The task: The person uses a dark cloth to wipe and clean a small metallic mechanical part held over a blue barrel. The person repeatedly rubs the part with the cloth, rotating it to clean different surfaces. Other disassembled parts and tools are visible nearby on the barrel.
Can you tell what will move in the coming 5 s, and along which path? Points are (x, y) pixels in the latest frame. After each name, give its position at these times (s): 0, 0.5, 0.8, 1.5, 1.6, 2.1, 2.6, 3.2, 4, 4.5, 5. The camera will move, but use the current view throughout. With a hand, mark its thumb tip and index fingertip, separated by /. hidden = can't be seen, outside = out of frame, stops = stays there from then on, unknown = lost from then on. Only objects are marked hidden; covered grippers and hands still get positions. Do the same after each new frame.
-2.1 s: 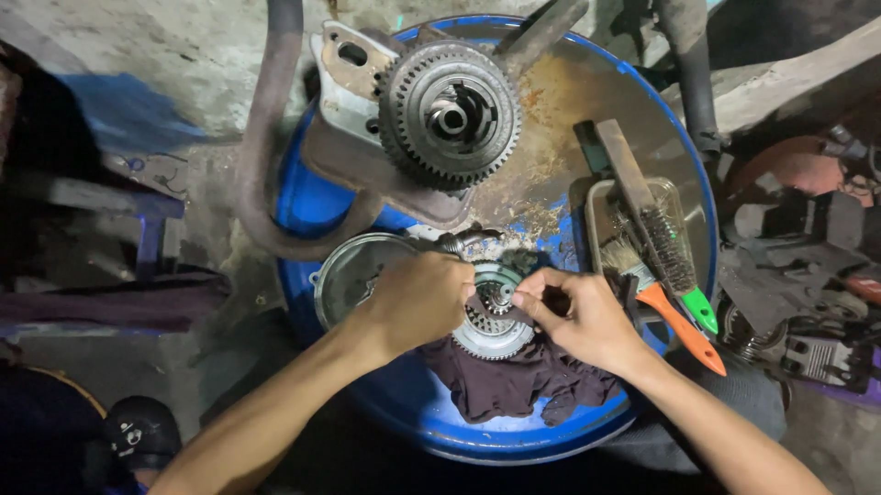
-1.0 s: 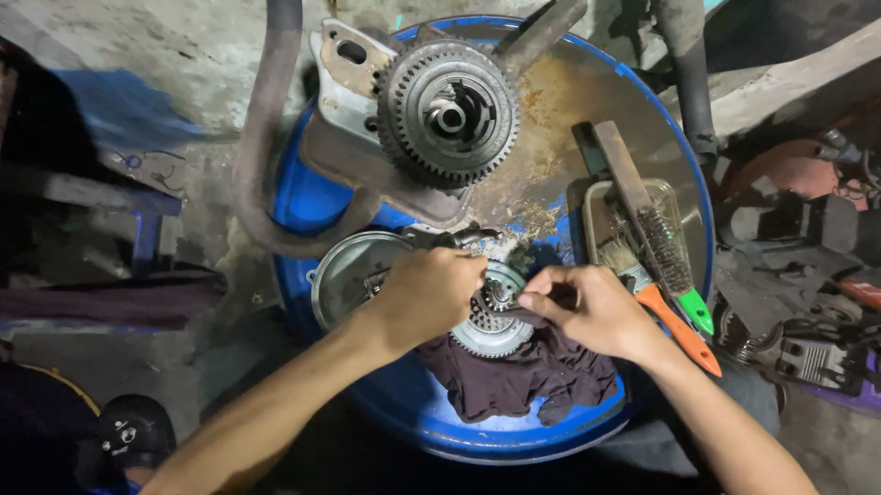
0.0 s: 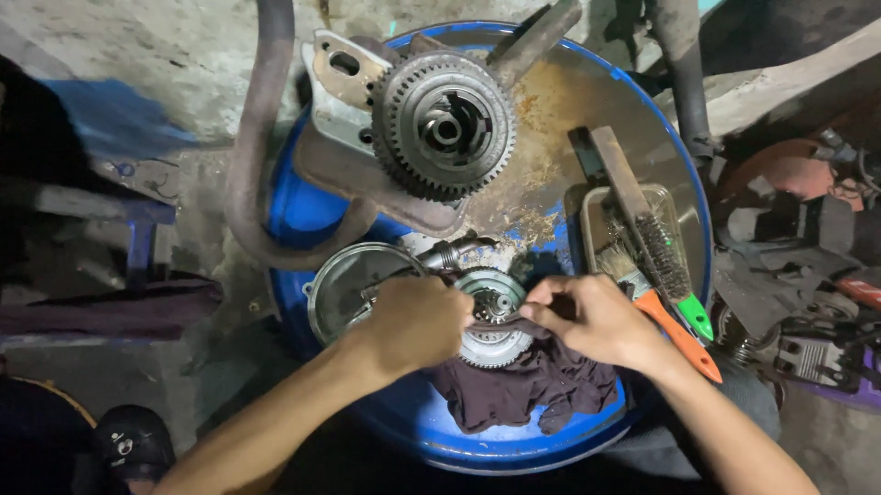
left hand: (457, 323)/(447, 332) (446, 321)/(433, 328) (451, 304)/(435, 317) (444, 324)/(435, 332) (444, 329)/(436, 337) (447, 328)/(439, 332) (447, 312)/(434, 325) (455, 301)/(447, 319) (459, 321)/(455, 330) (477, 323)/(456, 337) (459, 283)/(459, 279)
right hand: (524, 313)/(521, 311) (517, 318)/(513, 318) (520, 321)/(516, 322) (520, 324)/(518, 328) (522, 322)/(518, 330) (524, 322)/(520, 327) (520, 318)/(518, 317) (528, 306)/(525, 306) (530, 292)/(532, 291) (512, 281)/(513, 278) (517, 324)/(516, 321)

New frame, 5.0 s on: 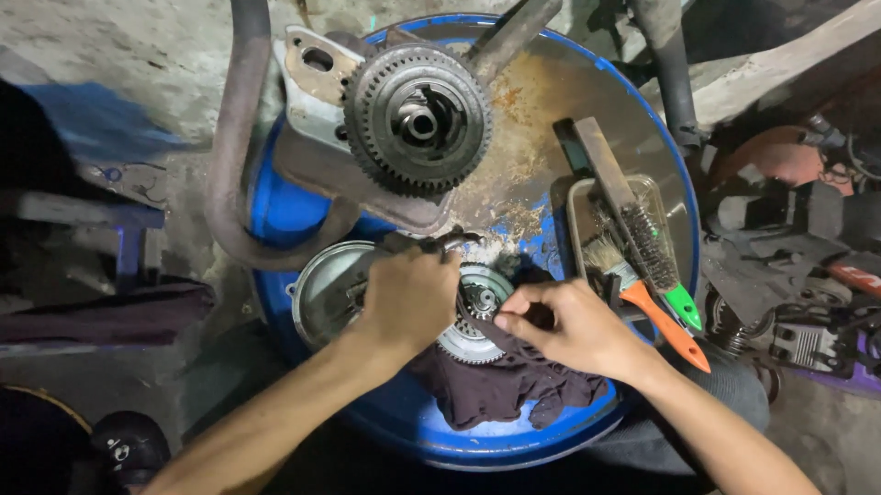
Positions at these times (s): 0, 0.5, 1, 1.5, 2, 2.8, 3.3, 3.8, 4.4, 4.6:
left hand: (443, 282)/(443, 279) (459, 284)/(455, 297) (455, 314)/(455, 295) (460, 324)/(469, 287) (455, 282)/(481, 256) (455, 321)/(468, 279) (467, 330)/(472, 285) (460, 288)/(468, 286) (467, 298)/(468, 287) (461, 318)/(472, 282)
right hand: (500, 322)/(500, 319) (505, 328)/(502, 326) (498, 287)/(500, 292) (485, 270)/(488, 269) (494, 334)/(496, 332) (487, 290)/(494, 289) (487, 268)/(494, 276) (489, 340)/(494, 342) (507, 298)/(494, 297) (496, 296)/(486, 291)

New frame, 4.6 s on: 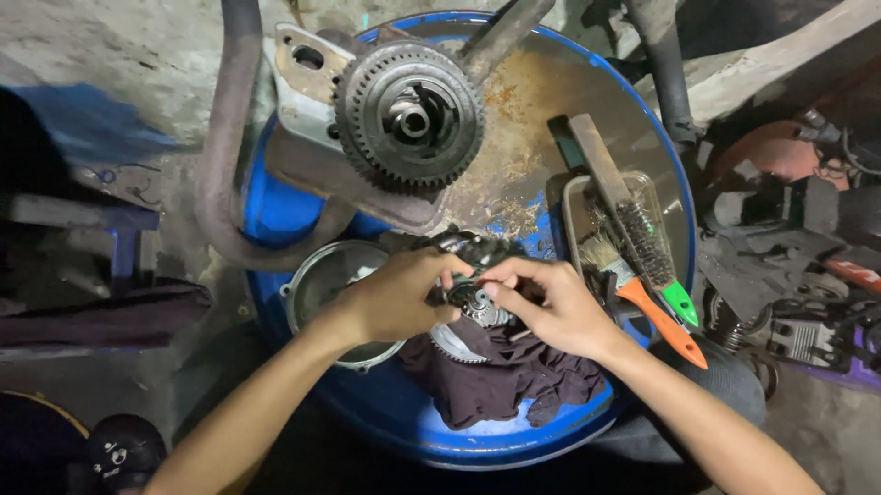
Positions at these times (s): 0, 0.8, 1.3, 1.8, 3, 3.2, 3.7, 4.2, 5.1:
left hand: (456, 314)/(468, 278) (453, 344)/(451, 342) (441, 327)/(436, 338) (436, 331)/(428, 354) (439, 284)/(428, 299) (453, 289)/(437, 304) (441, 287)/(429, 289) (456, 318)/(436, 327) (437, 285)/(439, 278)
right hand: (491, 292)/(481, 287) (502, 337)/(493, 333) (500, 321)/(497, 325) (505, 306)/(503, 310) (507, 308)/(506, 313) (502, 313)/(506, 320) (491, 333)/(496, 337) (505, 294)/(506, 298) (484, 335)/(501, 337)

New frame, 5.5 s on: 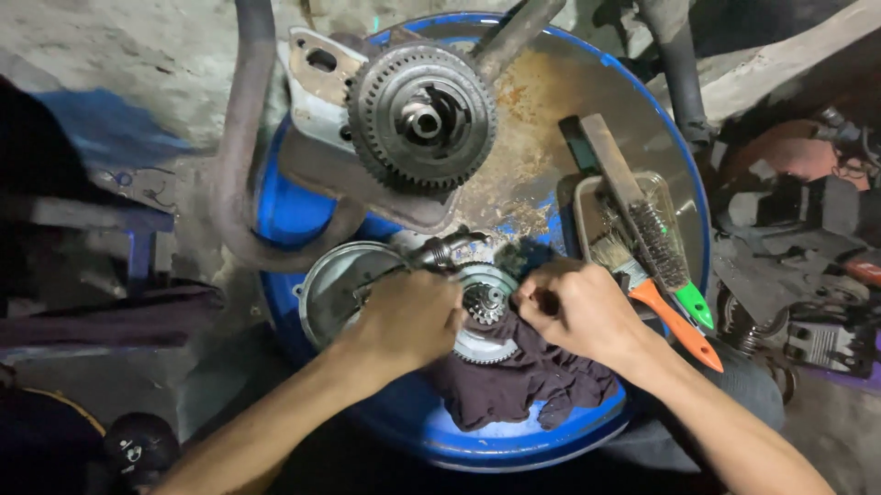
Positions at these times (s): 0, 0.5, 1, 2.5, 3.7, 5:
left hand: (456, 316)/(444, 318) (477, 330)/(454, 336) (444, 302)/(430, 308) (473, 326)/(460, 323) (470, 329)/(463, 327) (450, 281)/(443, 293)
right hand: (521, 304)/(528, 307) (491, 273)/(498, 277) (524, 324)/(535, 323) (515, 286)/(533, 288) (498, 280)/(516, 281) (500, 321)/(524, 339)

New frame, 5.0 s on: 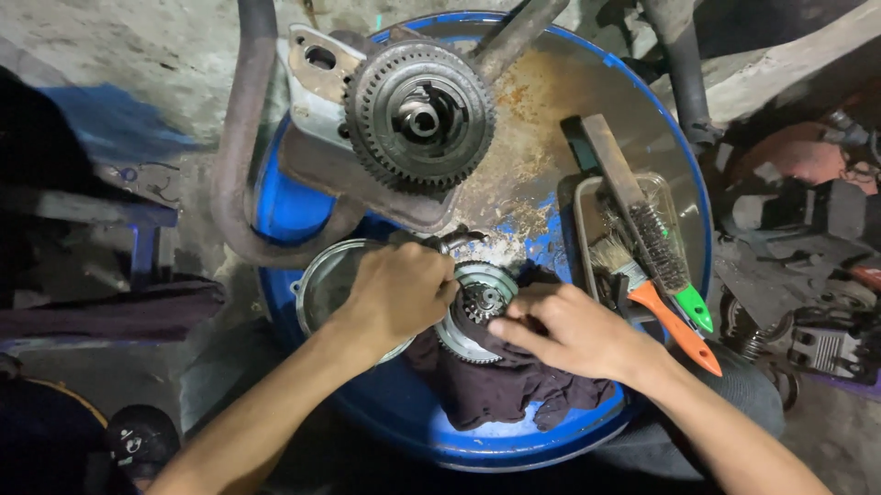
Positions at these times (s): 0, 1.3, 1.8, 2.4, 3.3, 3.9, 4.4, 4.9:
left hand: (447, 280)/(440, 292) (435, 279)/(425, 283) (445, 304)/(439, 309) (454, 303)/(439, 323) (440, 279)/(441, 281) (463, 310)/(442, 325) (456, 315)/(442, 331) (445, 272)/(449, 259)
right hand: (495, 321)/(520, 339) (504, 324)/(511, 338) (512, 301)/(526, 307) (523, 292)/(548, 304) (506, 311)/(511, 316) (496, 272)/(503, 277) (495, 264)/(513, 273) (511, 331)/(514, 340)

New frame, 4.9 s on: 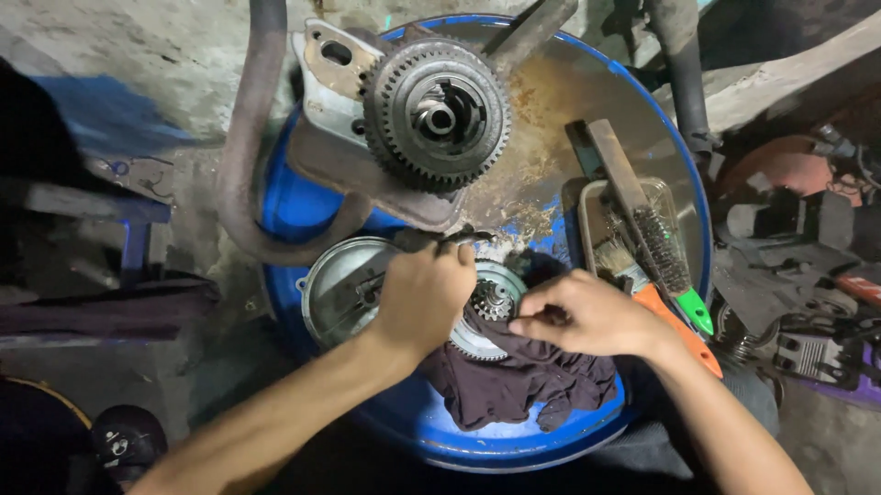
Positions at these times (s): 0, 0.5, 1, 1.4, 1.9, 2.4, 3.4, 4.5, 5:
left hand: (452, 271)/(457, 258) (458, 297)/(441, 307) (463, 309)/(444, 318) (461, 302)/(449, 320) (449, 268)/(454, 262) (460, 294)/(446, 296) (456, 295)/(458, 305) (467, 285)/(459, 284) (466, 294)/(450, 301)
right hand: (519, 330)/(523, 339) (534, 296)/(536, 297) (513, 270)/(526, 283) (527, 301)/(548, 302) (514, 328)/(528, 332) (533, 301)/(532, 299) (522, 310)/(523, 317) (515, 323)/(518, 311) (536, 303)/(550, 290)

